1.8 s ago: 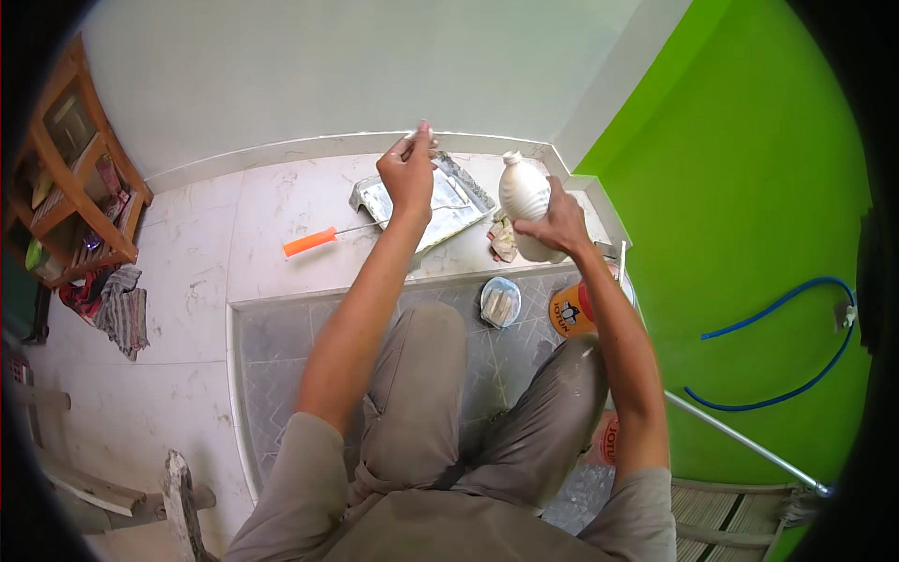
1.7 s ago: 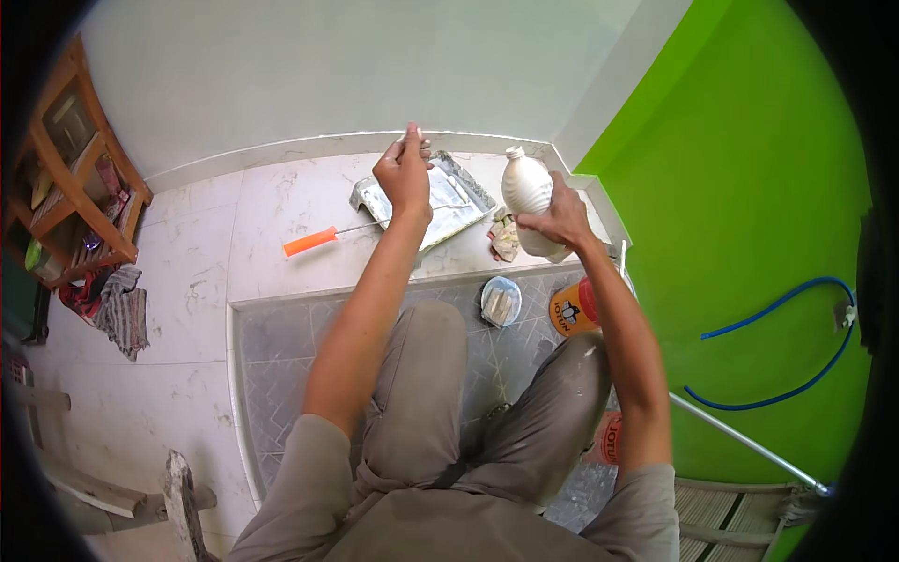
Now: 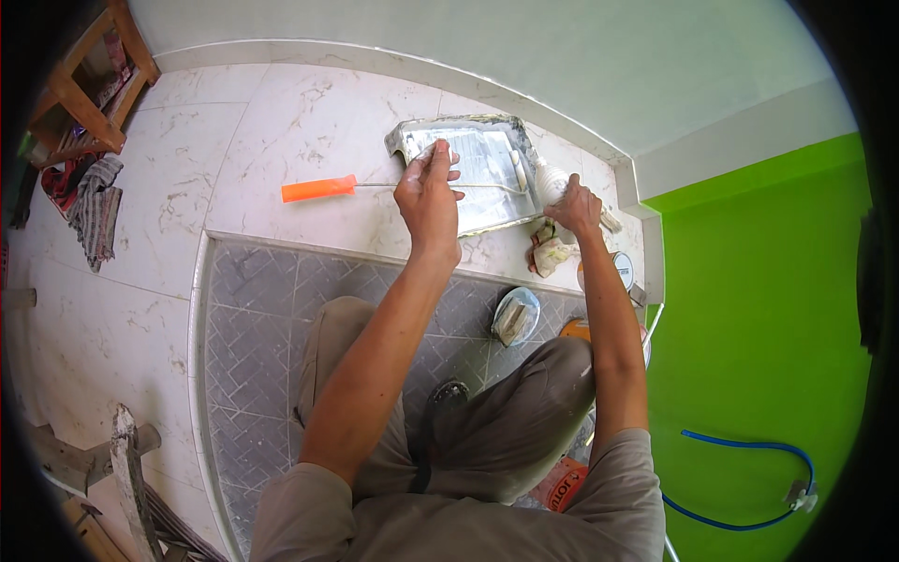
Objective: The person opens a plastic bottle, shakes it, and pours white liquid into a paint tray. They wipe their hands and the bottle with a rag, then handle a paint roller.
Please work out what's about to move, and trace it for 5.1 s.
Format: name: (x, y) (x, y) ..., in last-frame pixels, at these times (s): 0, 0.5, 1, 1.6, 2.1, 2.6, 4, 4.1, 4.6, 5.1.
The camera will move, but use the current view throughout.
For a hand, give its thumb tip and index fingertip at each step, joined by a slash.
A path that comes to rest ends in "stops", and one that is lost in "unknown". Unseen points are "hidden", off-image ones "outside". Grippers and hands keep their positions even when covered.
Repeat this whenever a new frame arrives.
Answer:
right hand: (546, 206)/(569, 183) (544, 207)/(566, 186) (543, 210)/(565, 186) (541, 211)/(566, 188) (541, 212)/(566, 190) (541, 214)/(566, 191) (542, 216)/(566, 194) (542, 217)/(566, 194) (541, 216)/(566, 195) (542, 212)/(562, 201)

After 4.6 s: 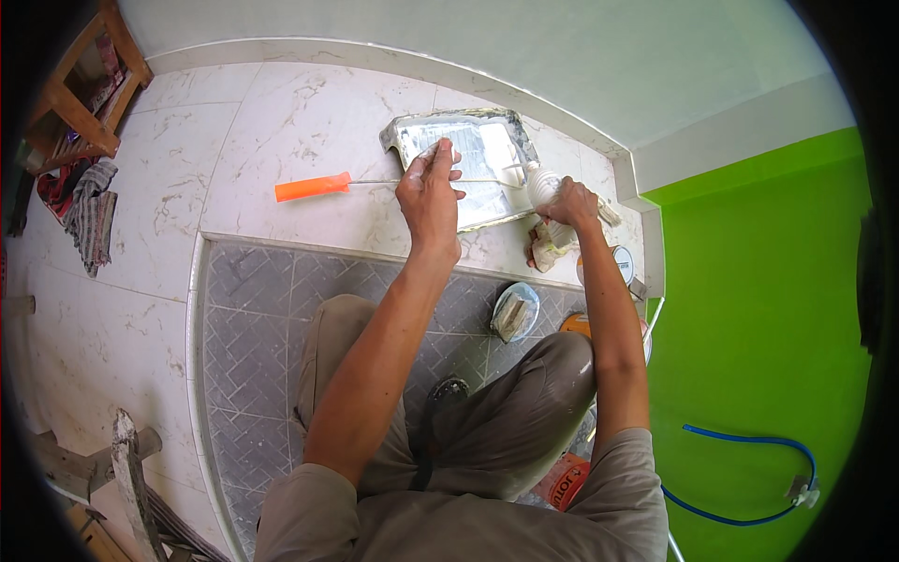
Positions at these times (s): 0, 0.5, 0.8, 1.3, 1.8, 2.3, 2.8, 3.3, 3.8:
white plastic bottle with red label: (544, 190) (546, 196) (546, 194) (533, 186) (514, 202) (503, 216) (497, 221) (497, 216) (508, 238)
small red bottle cap: hidden hidden hidden hidden (466, 157) (465, 178) (450, 176) (445, 164) (450, 172)
left hand: (444, 140)/(454, 149) (444, 139)/(456, 148) (441, 141)/(452, 150) (460, 144)/(462, 148) (494, 164)/(492, 149) (489, 164)/(470, 157) (473, 158)/(455, 170) (476, 178)/(461, 157) (477, 203)/(479, 172)
right hand: (539, 209)/(564, 188) (540, 205)/(559, 194) (554, 188)/(534, 184) (533, 199)/(529, 169) (518, 233)/(507, 164) (508, 252)/(494, 181) (504, 257)/(488, 187) (504, 253)/(496, 184) (523, 276)/(504, 210)

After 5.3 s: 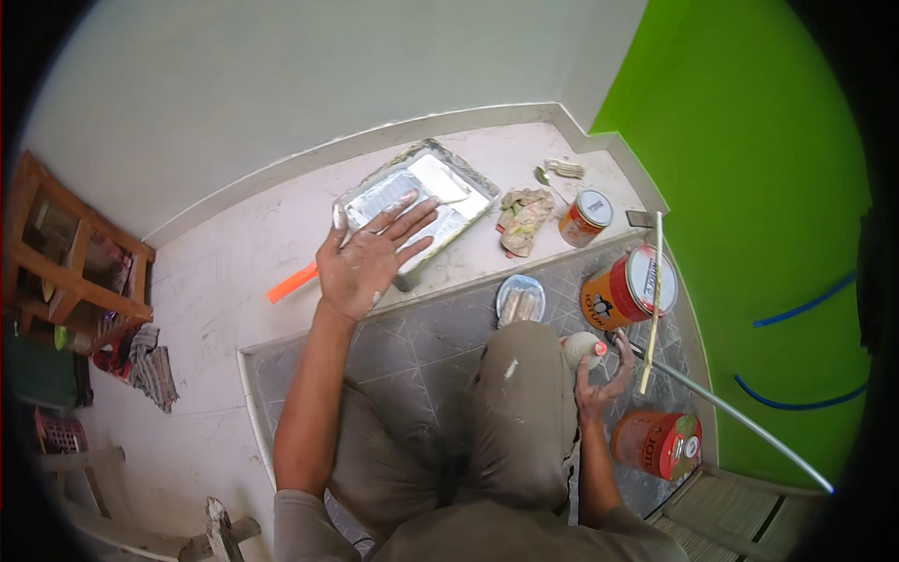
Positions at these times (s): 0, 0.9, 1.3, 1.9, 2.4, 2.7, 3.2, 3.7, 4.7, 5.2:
stained beige rag: (523, 219) (522, 190) (358, 222) (341, 238) (334, 237) (376, 218) (510, 128) (348, 215) (409, 189) (422, 190)
left hand: (334, 196)/(412, 192) (347, 187)/(384, 170) (397, 235)/(372, 186) (349, 239)/(348, 191) (327, 254)/(321, 211) (364, 251)/(351, 186) (466, 275)/(458, 254) (341, 221)/(370, 194) (394, 228)/(393, 196) (406, 228)/(396, 190)
right hand: (580, 347)/(615, 331) (547, 158)/(549, 159) (340, 212)/(353, 192) (335, 234)/(341, 180) (324, 247)/(349, 162) (357, 224)/(379, 161) (493, 136)/(487, 80) (349, 238)/(389, 146) (391, 181)/(432, 139) (403, 187)/(417, 172)

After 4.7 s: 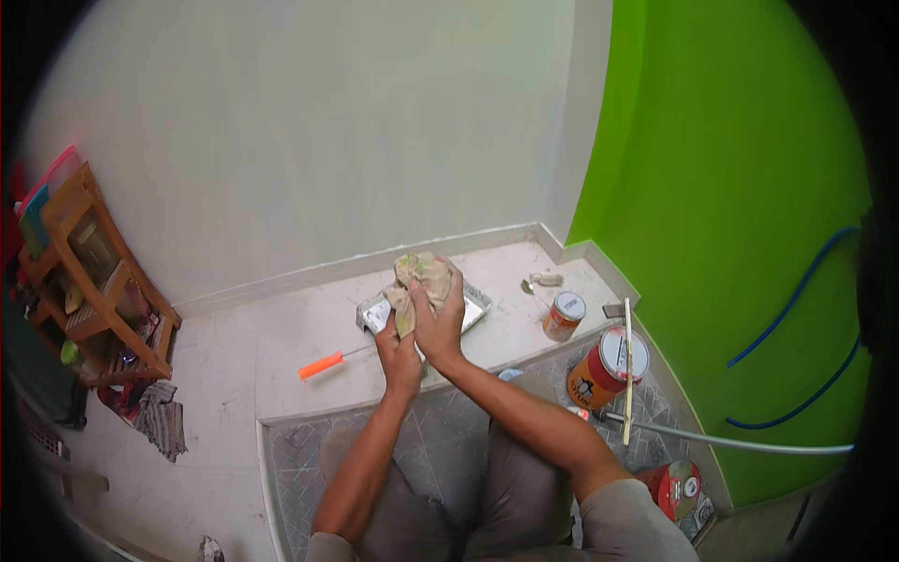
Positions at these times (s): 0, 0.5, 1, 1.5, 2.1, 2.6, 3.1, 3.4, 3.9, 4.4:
stained beige rag: (419, 285) (426, 288) (467, 258) (521, 330) stops
paint roller with orange handle: (324, 364) (324, 364) (324, 364) (325, 367) (343, 393) (333, 405) (338, 385) (348, 382) (410, 371) (492, 355)
paint-covered gray tray: (464, 306) (464, 306) (464, 306) (464, 306) (419, 306) (426, 309) (424, 309) (426, 314) (437, 308) (437, 308)
left hand: (407, 314)/(406, 294) (415, 316)/(409, 290) (428, 305)/(418, 313) (311, 376)/(302, 353) (337, 409)/(329, 398) (327, 420)/(320, 407) (332, 401)/(324, 391) (344, 399)/(326, 379) (423, 381)/(398, 357) (452, 367)/(417, 323)
right hand: (407, 280)/(433, 255) (414, 288)/(422, 279) (465, 248)/(468, 242) (515, 329)/(535, 307) (408, 380)/(432, 360) (408, 373)/(435, 356) (412, 367)/(433, 346) (456, 365)/(457, 351) (464, 335)/(470, 340) (479, 340)/(481, 341)

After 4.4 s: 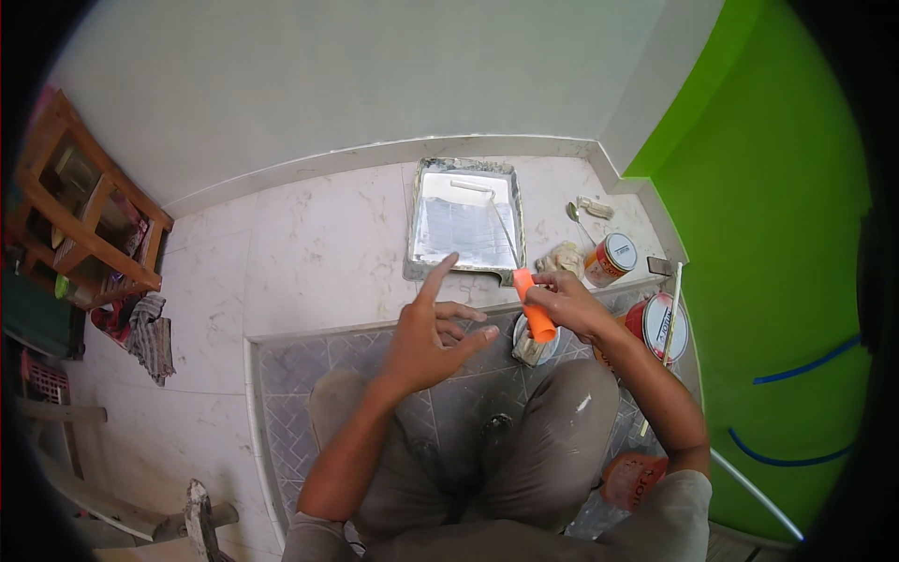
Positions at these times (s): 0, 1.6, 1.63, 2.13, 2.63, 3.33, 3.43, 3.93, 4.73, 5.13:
paint roller with orange handle: (532, 303) (553, 303) (556, 291) (541, 277) (531, 263) (528, 263) (536, 310) (568, 298) (528, 280) (517, 250)
left hand: (489, 331)/(449, 256) outside outside outside (211, 540)/(222, 525) (197, 532)/(210, 521) (197, 539)/(208, 526) (196, 526)/(211, 514) (195, 517)/(211, 509) (189, 515)/(206, 503)
right hand: (524, 288)/(523, 284) (551, 313)/(556, 289) (548, 297)/(554, 275) (528, 276)/(541, 257) (525, 261)/(533, 252) (518, 248)/(527, 248) (528, 296)/(537, 293) (562, 284)/(564, 281) (518, 264)/(530, 267) (507, 238)/(516, 240)

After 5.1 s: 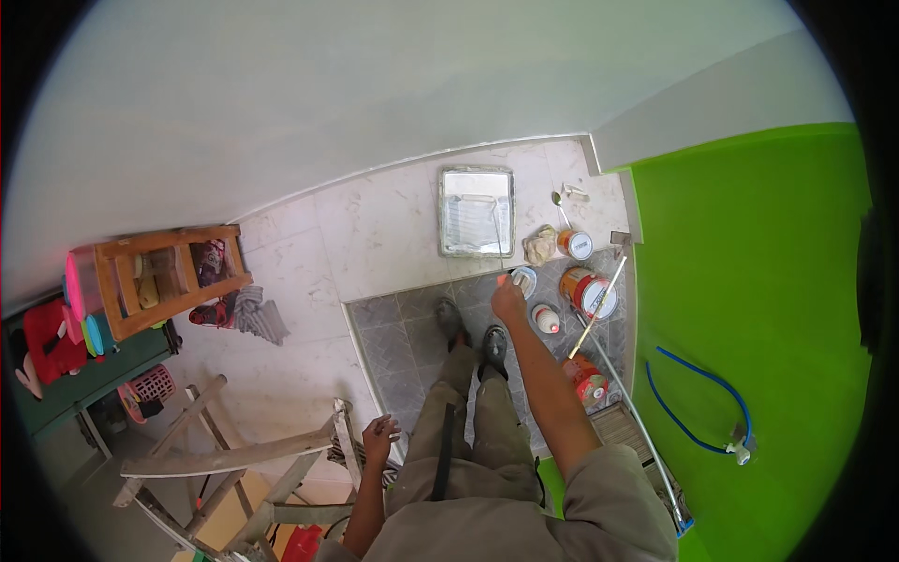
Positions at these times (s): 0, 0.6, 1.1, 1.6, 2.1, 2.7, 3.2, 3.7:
paint roller with orange handle: (503, 281) (504, 320) (503, 330) (497, 317) (525, 325) (503, 323) (489, 323) (496, 319)
right hand: (496, 284)/(502, 279) (498, 322)/(505, 316) (495, 333)/(503, 324) (490, 320)/(497, 311) (521, 325)/(524, 319) (495, 325)/(500, 319) (483, 324)/(488, 320) (489, 319)/(496, 315)

